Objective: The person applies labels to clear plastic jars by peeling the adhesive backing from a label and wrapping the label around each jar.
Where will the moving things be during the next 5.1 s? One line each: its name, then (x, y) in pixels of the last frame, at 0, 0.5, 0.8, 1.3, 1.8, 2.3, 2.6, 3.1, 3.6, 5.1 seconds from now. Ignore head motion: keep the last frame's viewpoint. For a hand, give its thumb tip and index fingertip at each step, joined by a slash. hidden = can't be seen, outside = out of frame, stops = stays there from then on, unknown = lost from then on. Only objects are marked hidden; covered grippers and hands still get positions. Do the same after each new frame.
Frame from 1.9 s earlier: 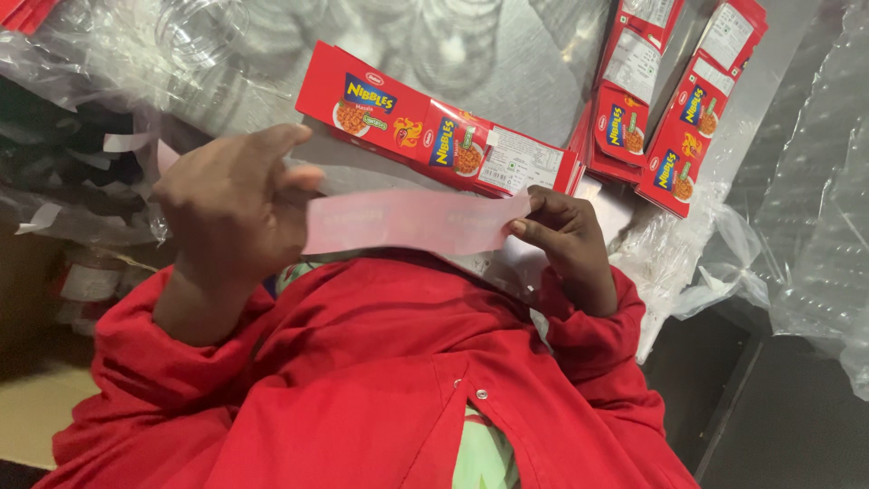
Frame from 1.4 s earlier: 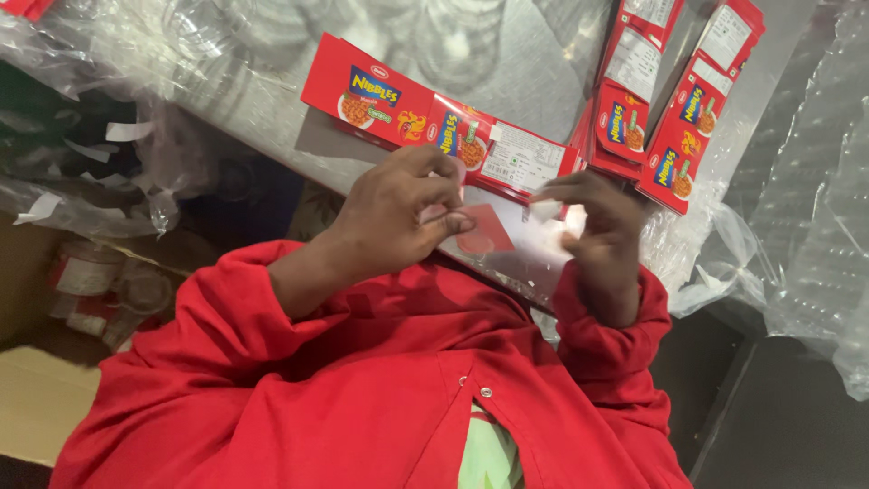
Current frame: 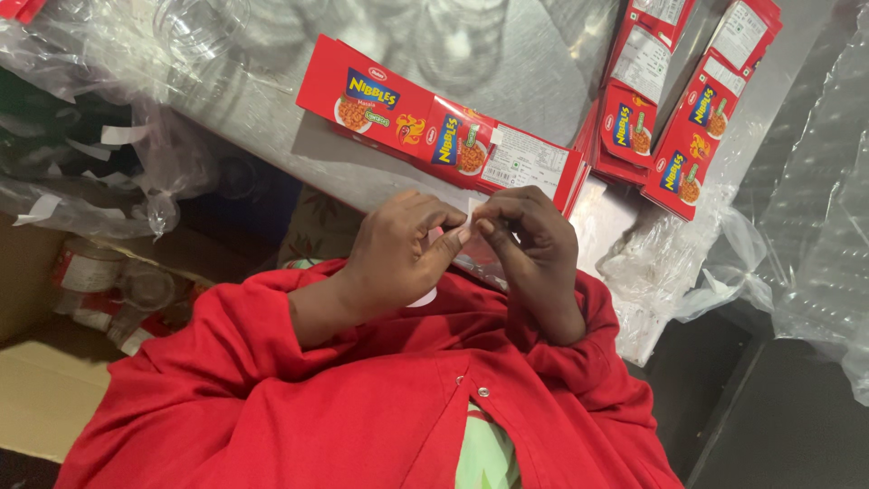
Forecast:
red Nibbles label: (448, 244) (456, 248) (474, 232) (459, 240) (468, 243) (470, 250) (475, 247) (469, 242) (482, 230) (767, 341)
white backing strip: (470, 211) (470, 211) (470, 211) (470, 211) (474, 221) (479, 229) (514, 219) (766, 277) hidden hidden
left hand: (464, 235)/(458, 229) (461, 235)/(461, 226) (456, 225)/(455, 216) (458, 232)/(455, 227) (461, 240)/(458, 232) (463, 240)/(460, 234) (464, 240)/(464, 233) (454, 232)/(446, 226) (471, 262)/(482, 254) outside
right hand: (481, 223)/(483, 212) (468, 219)/(477, 202) (522, 205)/(516, 194) (467, 232)/(476, 212) (482, 234)/(483, 219) (510, 204)/(481, 212) (530, 201)/(529, 204) (815, 266)/(783, 271) (763, 256)/(768, 247) (713, 321)/(710, 287)

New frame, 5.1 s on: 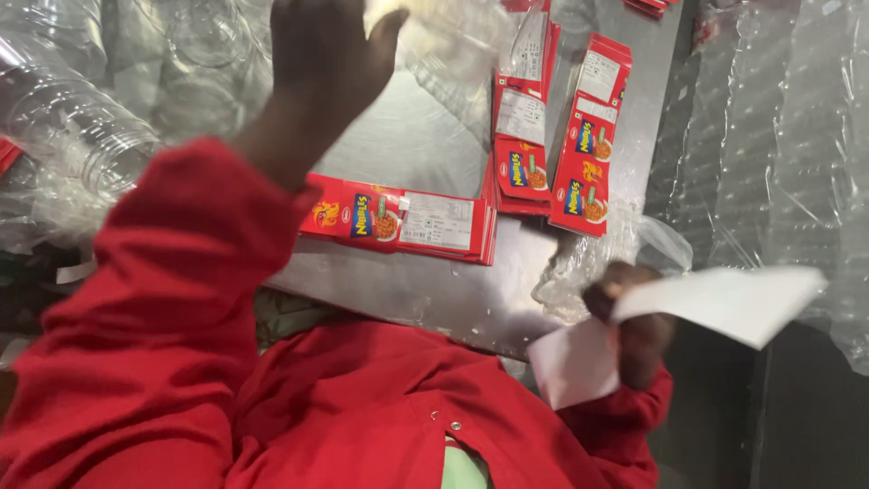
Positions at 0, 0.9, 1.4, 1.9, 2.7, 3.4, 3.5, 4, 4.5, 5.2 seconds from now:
red Nibbles label: (659, 312) (553, 244) (504, 331) (470, 330) (444, 323) (480, 222) (457, 132) (366, 176) (371, 270) outside
clear plastic jar: (441, 34) (371, 327) (369, 335) (360, 341) (325, 355) (450, 294) (428, 193) (355, 183) (368, 267) outside
left hand: (395, 18)/outside (379, 242)/(375, 260) (378, 291)/(363, 266) (354, 295)/(359, 278) (322, 312)/(306, 287) (313, 326)/(333, 286) (279, 254)/(295, 218) (325, 236)/(315, 214) (335, 291)/(339, 282) (64, 412)/(25, 410)
right hand: (609, 306)/(600, 276) (559, 236)/(535, 224) (532, 310)/(528, 312) (487, 308)/(520, 316) (513, 286)/(516, 290) (428, 242)/(448, 197) (420, 245)/(441, 211) (420, 277)/(414, 250) (404, 270)/(408, 256) (466, 214)/(489, 179)

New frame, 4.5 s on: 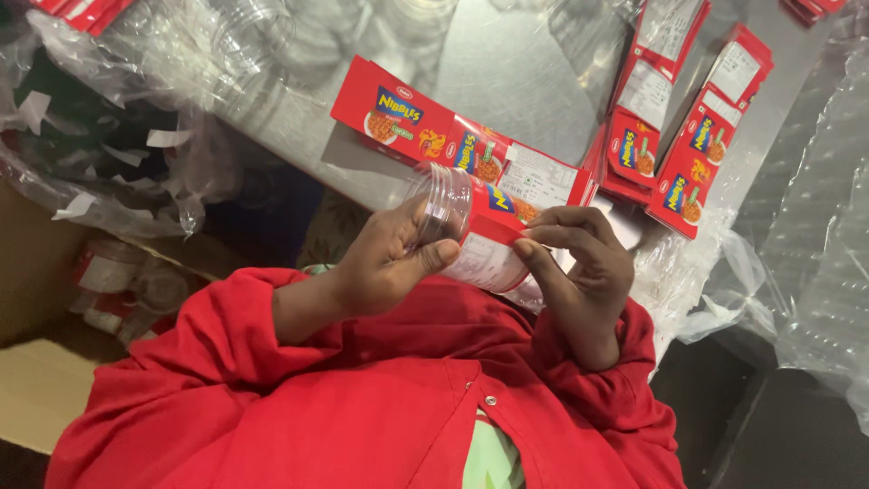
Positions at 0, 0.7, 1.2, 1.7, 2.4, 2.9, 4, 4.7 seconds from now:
red Nibbles label: (492, 238) (83, 264) hidden hidden hidden (105, 317) stops
clear plastic jar: (489, 234) (82, 271) hidden hidden hidden (105, 317) stops
red Nibbles label: (455, 143) (455, 143) (455, 143) (455, 143) (457, 145) (443, 145) (52, 233) (416, 253)
left hand: (452, 249)/(452, 241) (170, 293)/(137, 281) (515, 225)/(522, 193) (509, 228)/(522, 206) (520, 199)/(507, 194) (525, 196)/(513, 189) (121, 322)/(119, 281) (402, 283)/(400, 251)
right hand: (519, 246)/(529, 234) (589, 208)/(628, 179) (478, 276)/(473, 259) (479, 289)/(477, 268) (480, 283)/(483, 269) (506, 249)/(528, 201) (535, 233)/(536, 202) (498, 229)/(494, 225)

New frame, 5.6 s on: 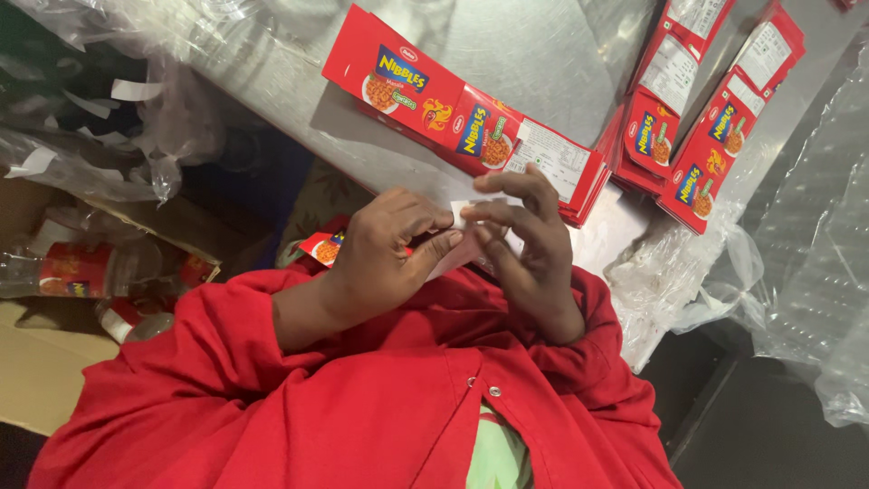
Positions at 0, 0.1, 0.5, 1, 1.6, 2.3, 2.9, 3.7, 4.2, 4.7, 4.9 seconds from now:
red Nibbles label: (428, 249) (428, 249) (447, 259) (454, 239) (460, 190) (414, 244) (409, 204) (434, 204) (478, 226) (465, 246) (478, 247)
white backing strip: (460, 213) (462, 213) (460, 222) (551, 187) hidden hidden hidden hidden hidden hidden hidden
white backing strip: hidden hidden hidden hidden hidden hidden hidden hidden hidden (490, 193) (493, 218)
left hand: (456, 238)/(446, 227) (451, 238)/(446, 229) (451, 239)/(446, 230) (443, 242)/(441, 233) (413, 174)/(425, 139) (419, 193)/(428, 162) (448, 282)/(435, 242) (476, 245)/(453, 151) (473, 221)/(456, 213) (472, 228)/(472, 223) (474, 226)/(473, 221)
right hand: (477, 232)/(476, 216) (461, 236)/(468, 219) (470, 207)/(465, 208) (588, 175)/(574, 175) (479, 264)/(475, 233) (500, 261)/(512, 238) (453, 256)/(470, 189) (497, 239)/(498, 226) (535, 229)/(540, 214) (484, 207)/(489, 202) (506, 199)/(490, 207)

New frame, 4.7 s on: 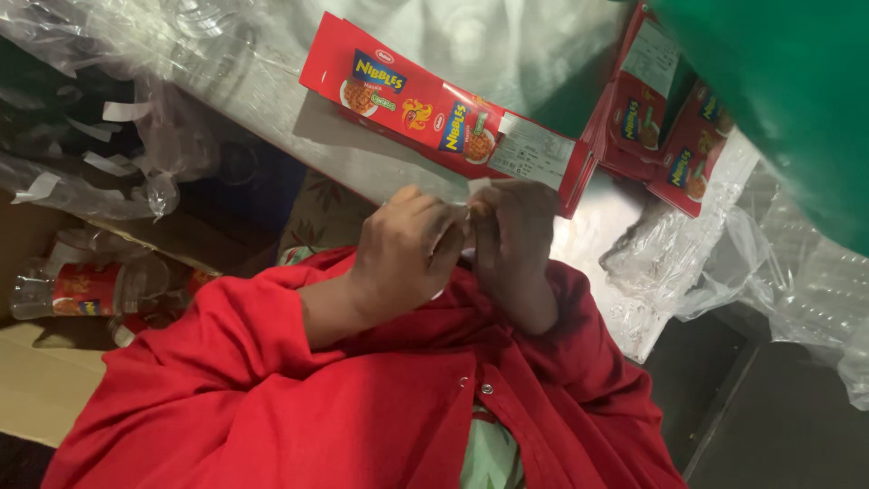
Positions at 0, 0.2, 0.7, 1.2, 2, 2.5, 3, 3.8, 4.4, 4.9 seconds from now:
red Nibbles label: (455, 244) (469, 245) (497, 227) (516, 291) (480, 288) (462, 286) (631, 405) (758, 436) (603, 327) (576, 304)
clear plastic jar: hidden hidden (392, 66) (392, 66) (615, 261) (586, 62) (562, 69) (539, 46) (490, 268) (486, 283)
white backing strip: (477, 190) (482, 215) (570, 191) hidden hidden hidden hidden hidden hidden hidden
left hand: (460, 226)/(460, 221) (462, 224)/(461, 219) (469, 230)/(472, 221) (495, 293)/(499, 286) (457, 293)/(462, 280) (442, 300)/(457, 286) (587, 332)/(639, 323) (485, 41)/(494, 36) (521, 186)/(508, 191) (495, 230)/(496, 200)
right hand: (471, 205)/(476, 200) (494, 195)/(479, 205) (606, 178)/(590, 174) (734, 259)/(735, 247) (594, 256)/(665, 209) (634, 174)/(682, 134) (649, 319)/(630, 266) (822, 457)/(797, 443) (625, 309)/(623, 315) (589, 288)/(611, 304)

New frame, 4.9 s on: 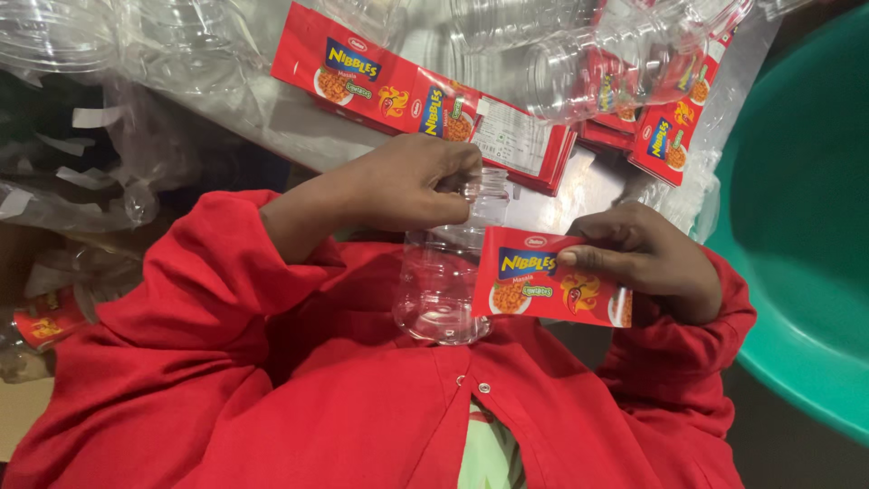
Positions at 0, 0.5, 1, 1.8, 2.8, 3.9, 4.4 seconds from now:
red Nibbles label: (554, 278) (543, 268) (537, 265) (610, 283) (471, 172) hidden hidden
clear plastic jar: (451, 261) (447, 262) (446, 262) (659, 394) (442, 175) outside hidden
left hand: (462, 209)/(463, 180) (455, 215)/(461, 198) (458, 221)/(449, 200) (477, 349)/(498, 318) (418, 217)/(416, 194) (127, 293)/(59, 276) (387, 162)/(370, 86)
right hand: (565, 260)/(590, 275) (556, 250)/(558, 256) (554, 247)/(556, 255) (544, 195)/(555, 158) (487, 210)/(502, 197) (533, 170)/(558, 143) (598, 139)/(641, 109)

